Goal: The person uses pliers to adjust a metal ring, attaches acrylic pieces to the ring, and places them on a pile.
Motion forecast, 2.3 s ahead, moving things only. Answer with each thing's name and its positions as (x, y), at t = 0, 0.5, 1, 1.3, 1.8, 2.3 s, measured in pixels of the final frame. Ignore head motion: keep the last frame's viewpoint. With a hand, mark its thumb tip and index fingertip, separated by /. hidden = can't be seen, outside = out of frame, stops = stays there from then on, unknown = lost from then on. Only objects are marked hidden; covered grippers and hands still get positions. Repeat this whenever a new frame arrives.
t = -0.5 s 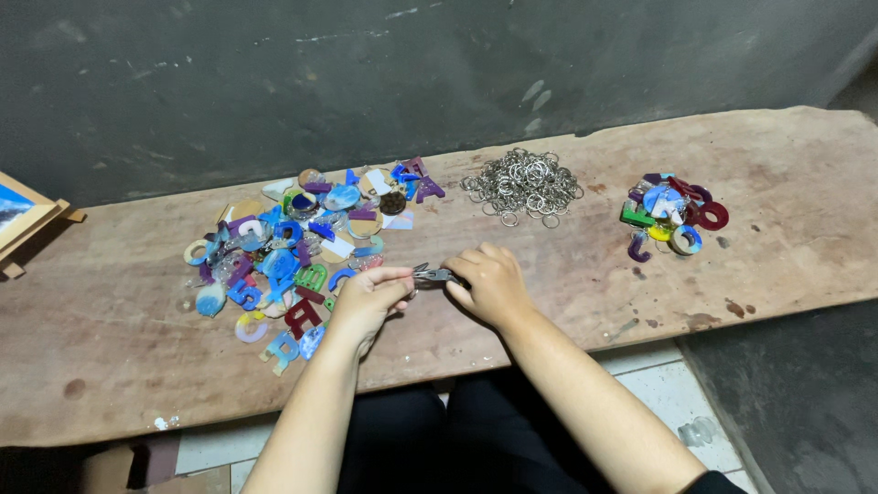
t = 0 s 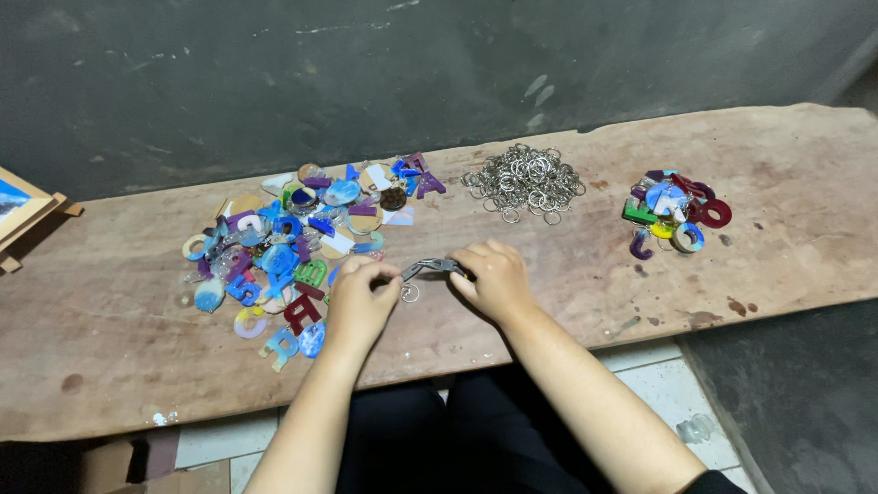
dark pliers with black and yellow handles: (450, 266) (451, 264) (451, 270) (448, 274) (448, 291) (439, 288)
left hand: (400, 281)/(399, 274) (403, 298)/(404, 296) (404, 294)/(400, 294) (402, 281)/(407, 284) (429, 282)/(435, 282) (419, 275)/(418, 272)
right hand: (449, 274)/(451, 259) (450, 273)/(450, 257) (447, 277)/(448, 261) (445, 280)/(445, 264) (439, 295)/(433, 277) (437, 288)/(438, 275)

